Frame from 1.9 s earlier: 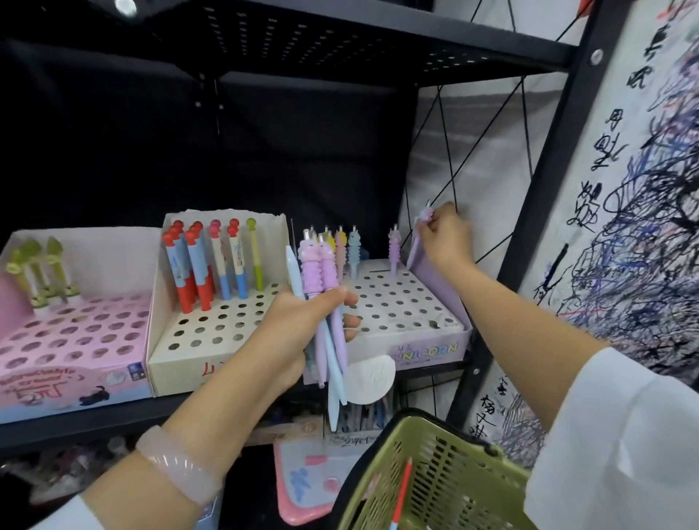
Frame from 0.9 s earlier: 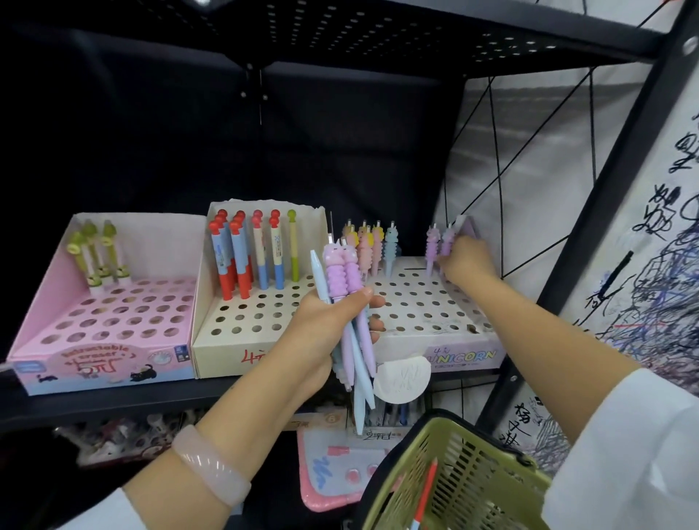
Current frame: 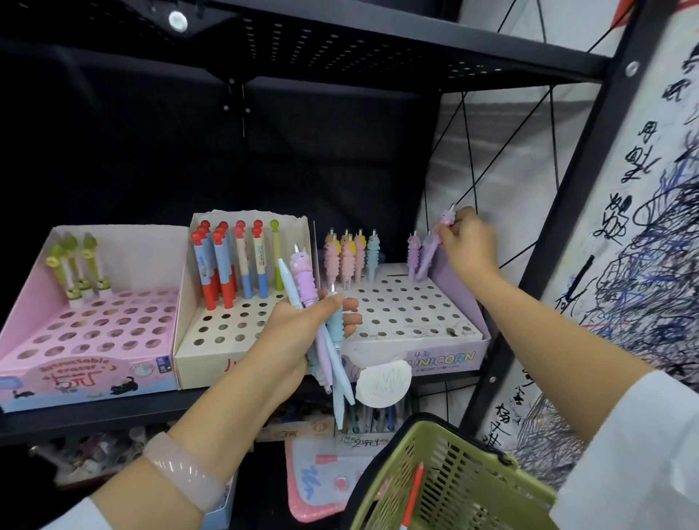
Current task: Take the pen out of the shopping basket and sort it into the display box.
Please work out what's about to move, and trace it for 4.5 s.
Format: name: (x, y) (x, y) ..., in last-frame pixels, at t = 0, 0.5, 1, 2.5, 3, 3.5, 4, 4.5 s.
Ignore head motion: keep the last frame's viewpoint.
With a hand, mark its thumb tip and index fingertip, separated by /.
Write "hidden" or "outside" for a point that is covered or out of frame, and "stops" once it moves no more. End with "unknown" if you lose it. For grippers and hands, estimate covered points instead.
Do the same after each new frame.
bunch of purple and blue pens: (320, 328) (316, 327) (319, 325) (300, 326) (294, 335) (311, 336) (308, 329) (304, 330)
purple unicorn pen: (435, 243) (425, 255) (419, 248) hidden hidden hidden hidden hidden
blue unicorn pen: (336, 333) (336, 344) (350, 347) (386, 246) (382, 249) (375, 254) stops
purple unicorn pen: (312, 317) (310, 316) (310, 314) (300, 315) (293, 321) (366, 248) (440, 246) (434, 259)
left hand: (343, 295)/(349, 304) (337, 292)/(346, 297) (333, 289)/(337, 297) (302, 272)/(315, 294) (294, 271)/(311, 304) (322, 287)/(329, 299) (310, 270)/(329, 282) (302, 277)/(320, 289)
right hand: (440, 221)/(448, 225) (424, 237)/(429, 242) (358, 279)/(362, 292) (385, 235)/(393, 243) (335, 256)/(326, 262) (378, 213)/(371, 224) (441, 221)/(453, 221) (437, 250)/(446, 231)

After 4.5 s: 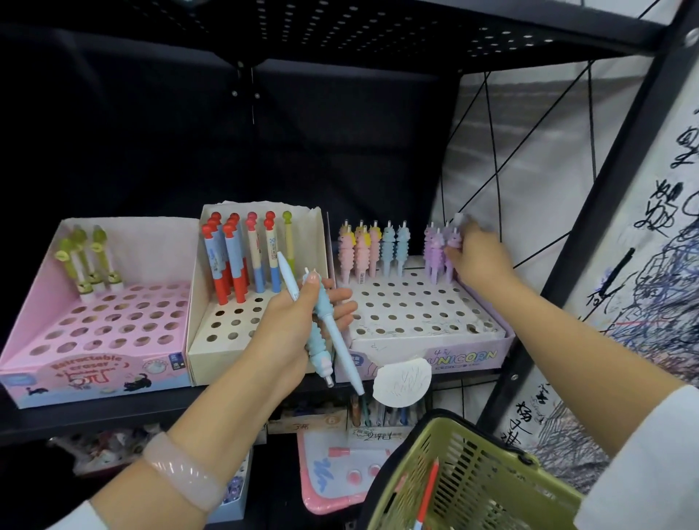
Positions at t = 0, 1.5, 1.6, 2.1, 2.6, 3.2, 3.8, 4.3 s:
blue unicorn pen: (337, 337) (424, 233) (425, 236) (416, 246) (414, 249) (414, 249) hidden hidden
blue unicorn pen: (306, 321) (297, 318) (297, 319) (301, 307) (307, 282) (419, 225) (392, 247) (391, 261)
left hand: (318, 271)/(337, 284) (288, 274)/(306, 290) (287, 274)/(308, 291) (275, 258)/(316, 278) (279, 269)/(295, 275) (308, 276)/(318, 263) (326, 305)/(326, 274) (336, 336)/(341, 300)
right hand: (456, 241)/(466, 222) (423, 214)/(432, 221) (424, 220)/(433, 226) (426, 233)/(423, 205) (345, 297)/(333, 280) (425, 201)/(426, 207) (392, 228)/(400, 232) (411, 269)/(402, 259)

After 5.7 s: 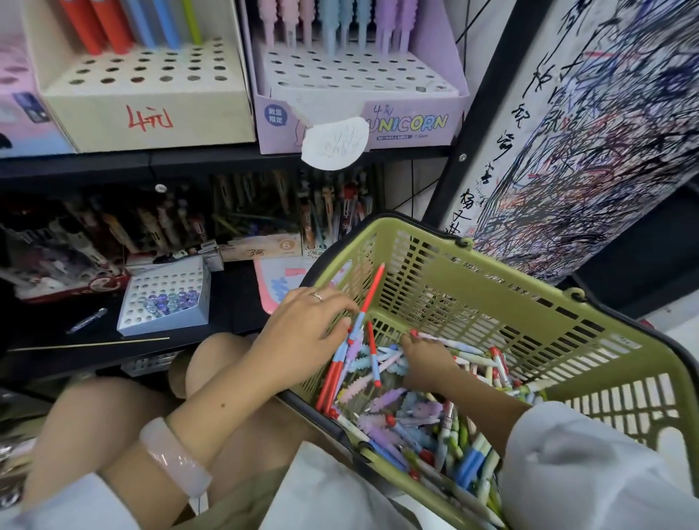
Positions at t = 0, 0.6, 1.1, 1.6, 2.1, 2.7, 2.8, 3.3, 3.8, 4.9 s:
bunch of blue and white pens: hidden (447, 297) (432, 304) (441, 314) (400, 323) (389, 326) (388, 324) (355, 309) (359, 303) (200, 29)
blue unicorn pen: hidden hidden hidden hidden hidden hidden hidden hidden (397, 303) outside
blue unicorn pen: hidden hidden hidden hidden hidden hidden hidden (395, 299) (392, 312) (247, 24)
left hand: (350, 309)/(362, 300) (393, 313)/(395, 306) (424, 358)/(425, 358) (379, 289)/(386, 308) (404, 297)/(401, 287) (412, 326)/(413, 322) (413, 330)/(414, 322) (377, 283)/(373, 277) (388, 280)/(387, 268) outside
right hand: (403, 378)/(403, 342) (422, 307)/(423, 281) (409, 299)/(418, 289) (417, 297)/(421, 296) (389, 275)/(370, 277) (389, 286)/(373, 289) (385, 289)/(374, 296) (413, 314)/(396, 321) (396, 282)/(404, 324) outside

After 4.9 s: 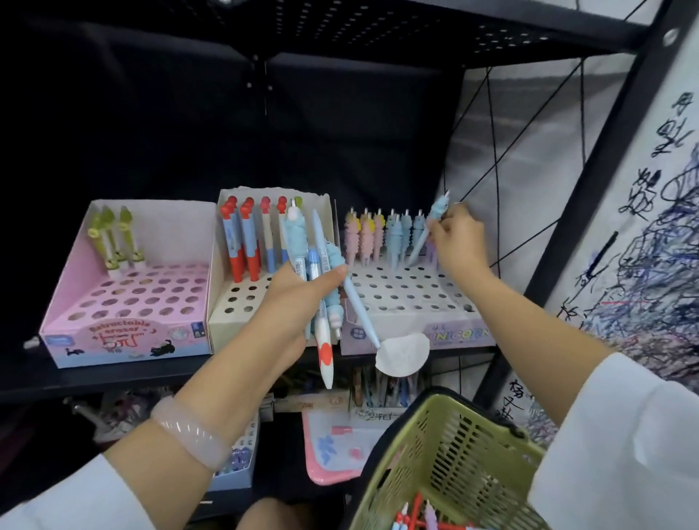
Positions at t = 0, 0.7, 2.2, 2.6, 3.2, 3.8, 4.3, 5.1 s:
bunch of blue and white pens: (319, 290) (312, 283) (299, 296) (303, 299) (304, 299) (300, 306) (285, 306) (159, 305)
blue unicorn pen: (428, 229) (409, 242) (409, 242) (409, 242) (409, 242) hidden hidden hidden
blue unicorn pen: (354, 297) (344, 290) (423, 240) (422, 241) (422, 241) hidden hidden hidden
blue unicorn pen: (328, 279) (321, 271) (312, 288) (320, 290) (425, 204) (408, 239) (392, 249) (392, 249)
white, blue and red pen: hidden hidden hidden hidden (314, 276) (312, 287) (304, 292) (188, 274)
white, blue and red pen: (321, 319) (315, 316) (304, 324) (318, 324) (315, 327) (309, 333) (300, 334) (183, 338)
left hand: (344, 266)/(342, 263) (336, 260)/(337, 259) (318, 267)/(318, 270) (318, 263)/(324, 264) (319, 271)/(327, 273) (315, 276)/(317, 279) (307, 275)/(310, 282) (185, 266)/(191, 280)
right hand: (432, 218)/(438, 223) (416, 234)/(421, 238) (431, 235)/(437, 218) (340, 299)/(312, 287) (435, 186)/(434, 190) (407, 222)/(412, 227) (388, 234)/(392, 235) (182, 204)/(181, 227)

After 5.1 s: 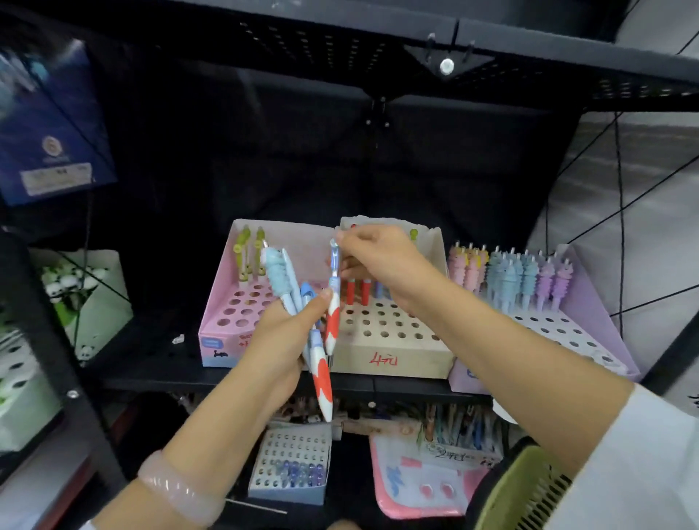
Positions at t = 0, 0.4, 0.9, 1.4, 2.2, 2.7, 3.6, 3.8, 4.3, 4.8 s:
bunch of blue and white pens: (303, 322) (217, 312) (204, 317) (214, 304) (204, 311) (214, 303) hidden hidden hidden hidden
white, blue and red pen: (333, 297) (288, 240) (277, 255) stops
white, blue and red pen: (318, 355) (239, 336) (230, 344) (245, 340) (292, 256) (293, 256) stops
blue unicorn pen: hidden hidden hidden hidden (214, 315) (226, 305) (440, 274) (469, 262) (543, 270) (533, 282)
blue unicorn pen: hidden hidden hidden hidden (192, 302) (202, 296) (364, 302) (404, 302) (451, 322) (450, 323)
left hand: (327, 289)/(329, 302) (230, 275)/(247, 283) (212, 273)/(230, 293) (228, 261)/(251, 279) (214, 283)/(229, 295) (222, 272)/(244, 281) (380, 283)/(393, 293) (420, 287)/(431, 298) (447, 304)/(462, 307) (450, 308)/(461, 305)
right hand: (333, 234)/(330, 254) (292, 206)/(295, 213) (281, 239)/(286, 250) (236, 267)/(227, 286) (290, 227)/(296, 228) (267, 262)/(256, 254) (462, 261)/(453, 264) (502, 237)/(493, 243) (560, 230)/(554, 246) (544, 246)/(541, 258)

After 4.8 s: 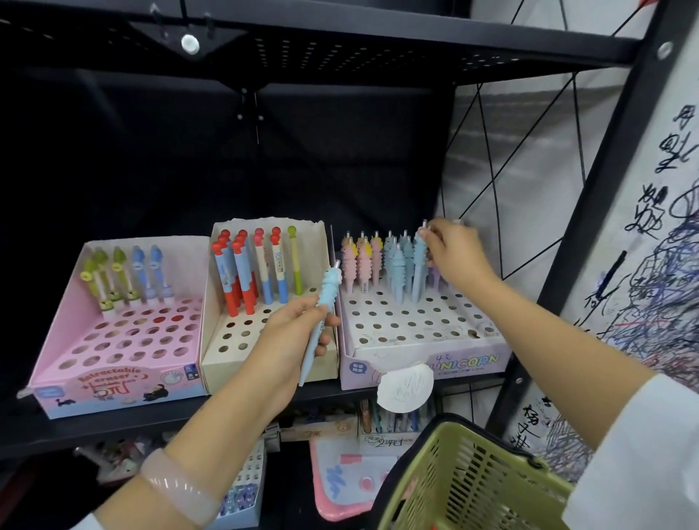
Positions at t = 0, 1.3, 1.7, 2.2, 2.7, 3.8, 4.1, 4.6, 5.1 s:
blue unicorn pen: (320, 321) (433, 262) (428, 273) stops
bunch of purple and red-blue pens: hidden hidden hidden hidden outside outside (427, 507) (325, 427) (151, 361)
red and blue ball-top pen: hidden hidden hidden hidden hidden outside outside (357, 484) (262, 270)
left hand: (324, 305)/(334, 300) (351, 314)/(354, 281) (351, 335)/(356, 296) (432, 516)/(438, 479) outside/(449, 524) outside/(443, 484) (439, 505)/(458, 510) (345, 431)/(355, 426) (173, 367)/(186, 380)
right hand: (423, 225)/(425, 237) (430, 234)/(433, 230) (435, 278)/(434, 263) (484, 458)/(468, 449) outside (446, 497)/(419, 484) (436, 460)/(415, 468) (341, 386)/(347, 437) (259, 231)/(264, 259)

